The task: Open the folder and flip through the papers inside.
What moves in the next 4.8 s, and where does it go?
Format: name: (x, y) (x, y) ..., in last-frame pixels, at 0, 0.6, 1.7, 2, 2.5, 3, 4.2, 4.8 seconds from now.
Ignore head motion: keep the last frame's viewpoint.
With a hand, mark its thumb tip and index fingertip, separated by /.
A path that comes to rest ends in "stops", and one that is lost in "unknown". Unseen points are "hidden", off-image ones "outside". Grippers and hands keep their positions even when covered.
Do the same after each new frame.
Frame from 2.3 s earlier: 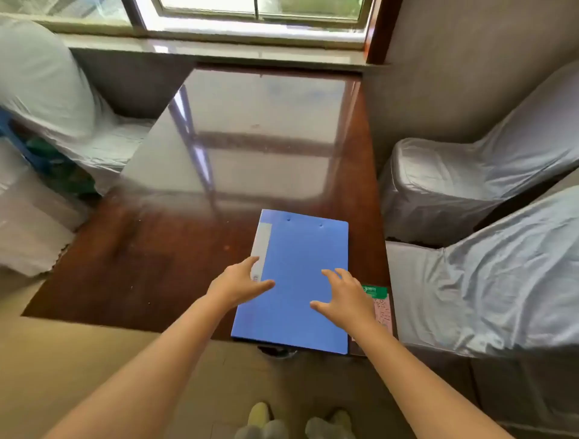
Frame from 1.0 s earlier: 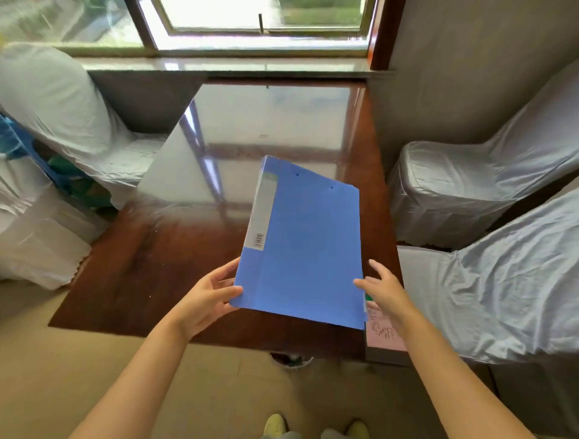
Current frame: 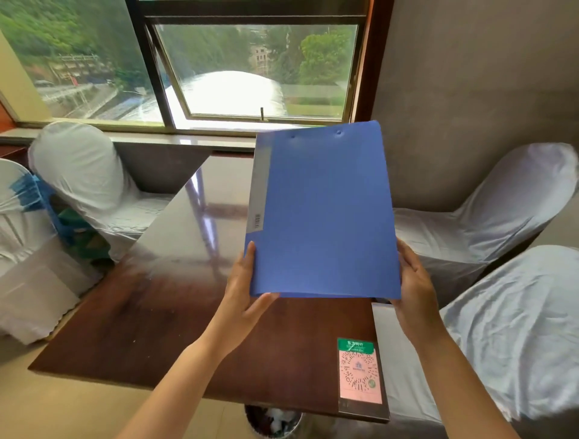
blue folder: (322, 214) (279, 220) (274, 230) (280, 230) (272, 225) (270, 220) (273, 219) (284, 221)
clipped paper menu pages: hidden (352, 216) (336, 229) (327, 235) (299, 228) (300, 218) (294, 210) (309, 223)
left hand: (281, 285)/(251, 239) (262, 284)/(265, 280) (264, 301)/(259, 272) (274, 304)/(267, 270) (259, 305)/(252, 276) (252, 300)/(244, 269) (260, 296)/(251, 261) (275, 292)/(271, 259)
right hand: (391, 253)/(381, 235) (406, 260)/(422, 230) (306, 233)/(296, 229) (298, 259)/(301, 226) (363, 262)/(384, 217) (397, 267)/(396, 264) (352, 206)/(350, 177) (285, 273)/(281, 244)

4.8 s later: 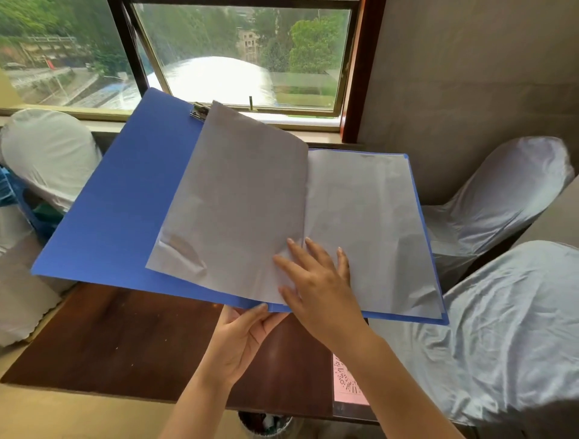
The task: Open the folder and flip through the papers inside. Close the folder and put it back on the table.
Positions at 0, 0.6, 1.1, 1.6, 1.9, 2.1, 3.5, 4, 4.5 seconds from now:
blue folder: (276, 224) (268, 214) (268, 205) (278, 211) (286, 216) (295, 221) (294, 212) (339, 222) (330, 230)
clipped paper menu pages: (303, 226) (288, 214) (288, 207) (303, 205) (314, 213) (318, 215) (305, 213) (367, 281) hidden
left hand: (267, 302)/(263, 265) (257, 292)/(245, 256) (256, 286)/(244, 250) (267, 289)/(258, 255) (278, 293)/(268, 258) (285, 293)/(273, 256) (275, 299)/(276, 262) (259, 273)/(276, 277) (255, 274)/(261, 271)
right hand: (278, 281)/(273, 249) (412, 280)/(405, 228) (409, 252)/(408, 248) (382, 207)/(380, 176) (307, 242)/(318, 190) (294, 252)/(298, 207) (413, 262)/(423, 228) (403, 260)/(405, 226) (405, 267)/(394, 240)

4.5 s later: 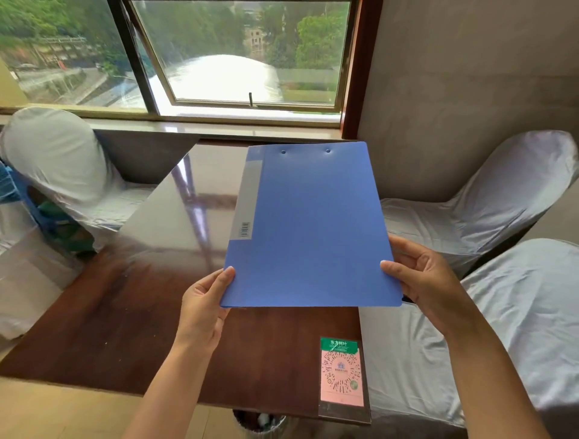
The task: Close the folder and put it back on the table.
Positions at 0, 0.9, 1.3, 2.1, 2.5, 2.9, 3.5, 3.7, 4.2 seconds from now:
blue folder: (309, 226) (258, 323) (257, 325) (263, 328) (265, 330) stops
left hand: (232, 270)/(239, 267) (201, 359)/(207, 354) (202, 365)/(197, 344) (212, 415)/(226, 380) (215, 415)/(230, 381) stops
right hand: (384, 264)/(376, 236) (304, 358)/(304, 346) (299, 372)/(308, 347) (299, 423)/(300, 388) (304, 424)/(303, 391) stops

